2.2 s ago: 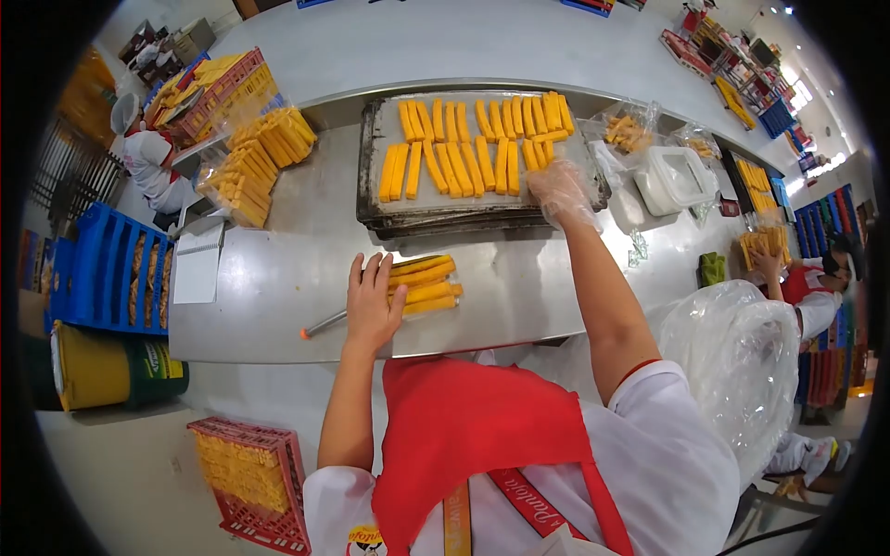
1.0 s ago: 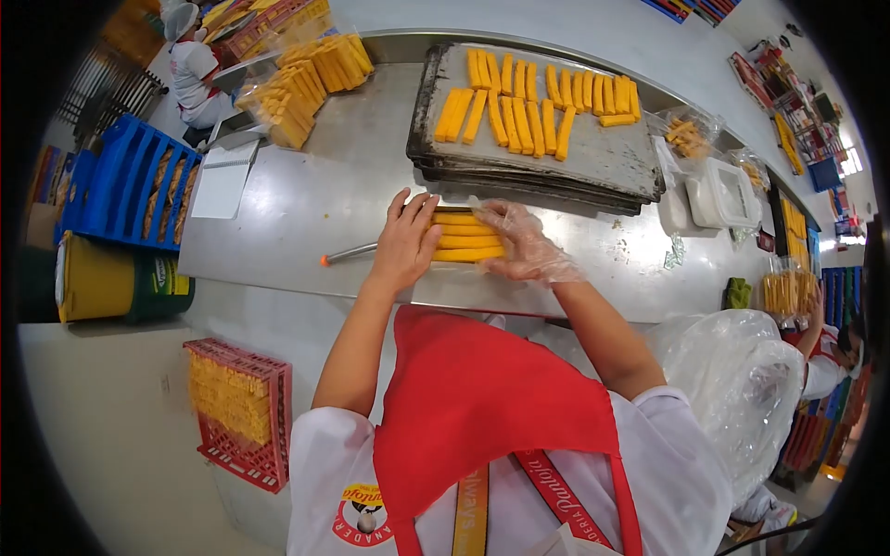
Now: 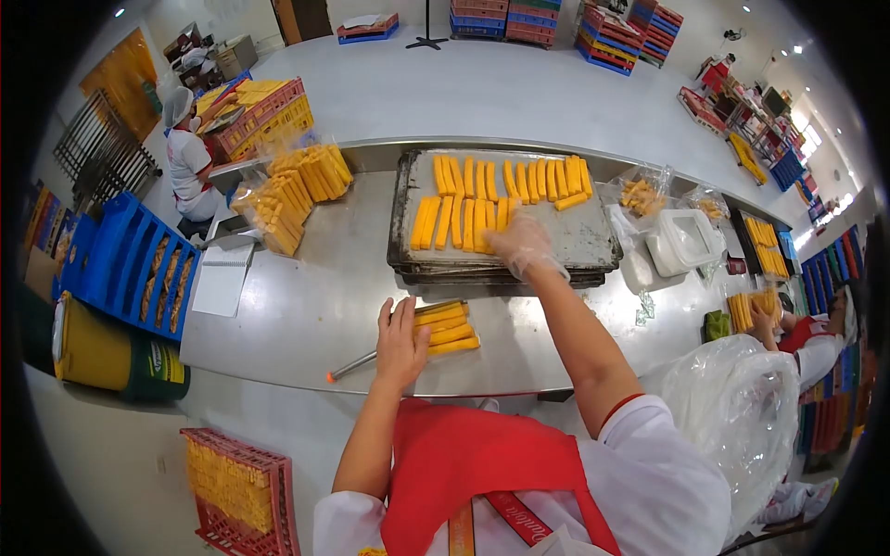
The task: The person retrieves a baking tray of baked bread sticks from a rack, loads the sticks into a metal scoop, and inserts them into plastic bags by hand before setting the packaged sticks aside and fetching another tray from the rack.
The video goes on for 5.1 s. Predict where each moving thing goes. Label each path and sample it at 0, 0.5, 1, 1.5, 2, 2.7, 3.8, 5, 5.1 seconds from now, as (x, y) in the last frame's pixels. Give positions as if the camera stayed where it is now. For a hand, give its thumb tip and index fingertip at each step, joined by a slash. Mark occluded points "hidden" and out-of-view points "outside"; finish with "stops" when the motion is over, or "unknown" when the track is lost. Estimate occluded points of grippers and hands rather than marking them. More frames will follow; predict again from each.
bunch of yellow bread sticks: (489, 224) (503, 223) (505, 221) (442, 333) stops
clear plastic bag: hidden hidden hidden hidden hidden hidden hidden (258, 355) (242, 368)
left hand: (427, 328)/(411, 300) (428, 328)/(412, 300) (425, 326)/(412, 298) (423, 325)/(414, 294) (420, 325)/(410, 297) (422, 325)/(407, 294) (738, 449)/(751, 428) (257, 355)/(249, 337) (247, 356)/(230, 333)
right hand: (495, 228)/(516, 224) (513, 217)/(540, 206) (509, 243)/(534, 214) (464, 361)/(443, 311) (529, 307)/(530, 315) (597, 325)/(595, 326) (606, 483)/(595, 489) (296, 379)/(284, 341) (287, 377)/(276, 334)

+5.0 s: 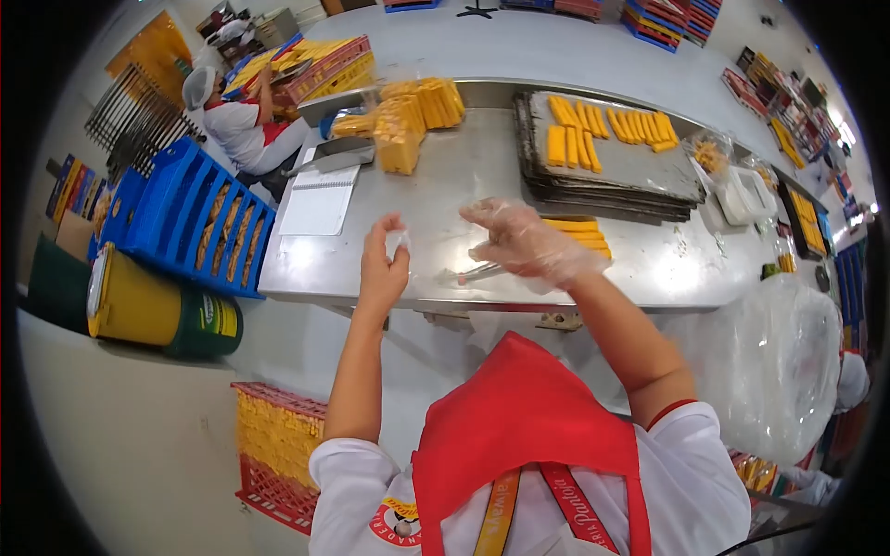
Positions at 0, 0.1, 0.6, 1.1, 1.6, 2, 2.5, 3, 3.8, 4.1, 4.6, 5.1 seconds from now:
metal scoop with orange-tipped plunger: (567, 243) (567, 243) (563, 244) (580, 260) (574, 287) (593, 275) (606, 268) (603, 260) (581, 255) (573, 259) (580, 260) (627, 252)
bunch of yellow bread sticks: (578, 238) (578, 238) (573, 240) (584, 246) (565, 281) (586, 273) (601, 267) (585, 250) (519, 244) (515, 247) (499, 248) (475, 216)
clear plastic bag: (407, 246) (406, 250) (423, 236) (451, 215) (493, 228) (498, 232) (524, 251) (532, 246) (518, 246) (513, 248) (498, 249) (474, 217)
left hand: (405, 247)/(399, 226) (411, 236)/(397, 207) (438, 246)/(454, 221) (469, 236)/(490, 210) (517, 258)/(545, 229) (555, 254)/(559, 223) (584, 259)/(579, 228) (598, 262)/(597, 231) (569, 269)/(584, 208) (551, 266)/(565, 202) (562, 264)/(575, 204) (494, 231)/(457, 194)
right hand: (478, 256)/(464, 217) (454, 261)/(447, 214) (508, 259)/(501, 274) (583, 272)/(568, 280) (615, 299)/(612, 317) (628, 290)/(630, 306) (628, 244)/(641, 276) (617, 277)/(603, 237) (644, 223)/(638, 243) (630, 248)/(628, 247) (598, 251)/(608, 248) (660, 250)/(658, 252)

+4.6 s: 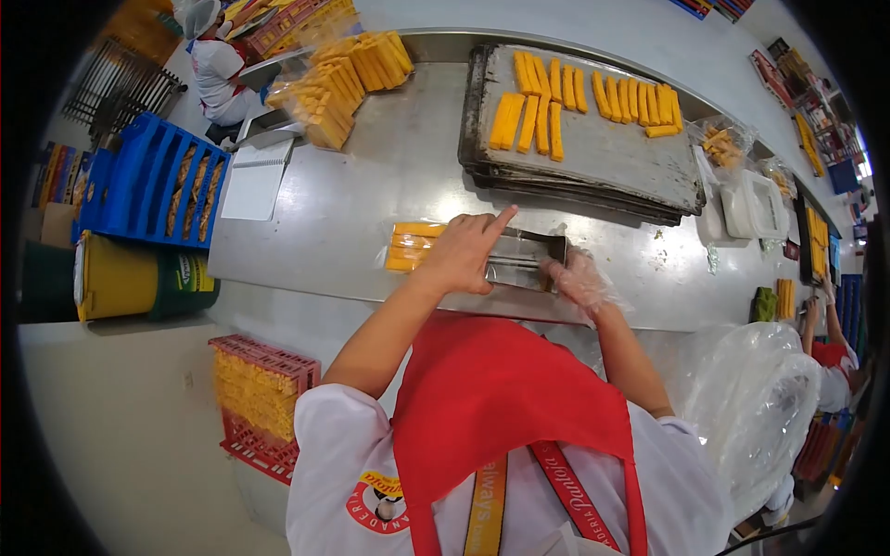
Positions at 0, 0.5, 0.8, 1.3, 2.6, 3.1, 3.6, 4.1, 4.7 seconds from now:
metal scoop with orange-tipped plunger: (526, 260) (589, 253) (586, 249) (503, 244) (444, 234) stops
bunch of yellow bread sticks: (421, 247) (398, 208) (390, 146) (371, 83) stops
clear plastic bag: (421, 247) (398, 208) (390, 146) (371, 83) stops
single yellow bread stick: (662, 131) (662, 131) (662, 131) (662, 131) (646, 139) (621, 150) stops
bunch of yellow bread sticks: (665, 106) (665, 106) (665, 106) (665, 106) (665, 106) (669, 100) (669, 150) (673, 148) (573, 205)
left hand: (487, 279)/(512, 208) (406, 236)/(366, 191) (407, 161)/(360, 143) (442, 148)/(402, 118) (454, 263)/(424, 207) (455, 262)/(427, 207) (452, 264)/(429, 208) (451, 262)/(427, 209) (442, 282)/(454, 225)
right hand: (541, 263)/(562, 251) (629, 264)/(627, 262) (619, 278)/(618, 275) (530, 279)/(520, 285) (654, 136)/(659, 149) (661, 108)/(675, 107) (687, 177)/(699, 176) (668, 159)/(685, 169) (616, 224)/(595, 216)

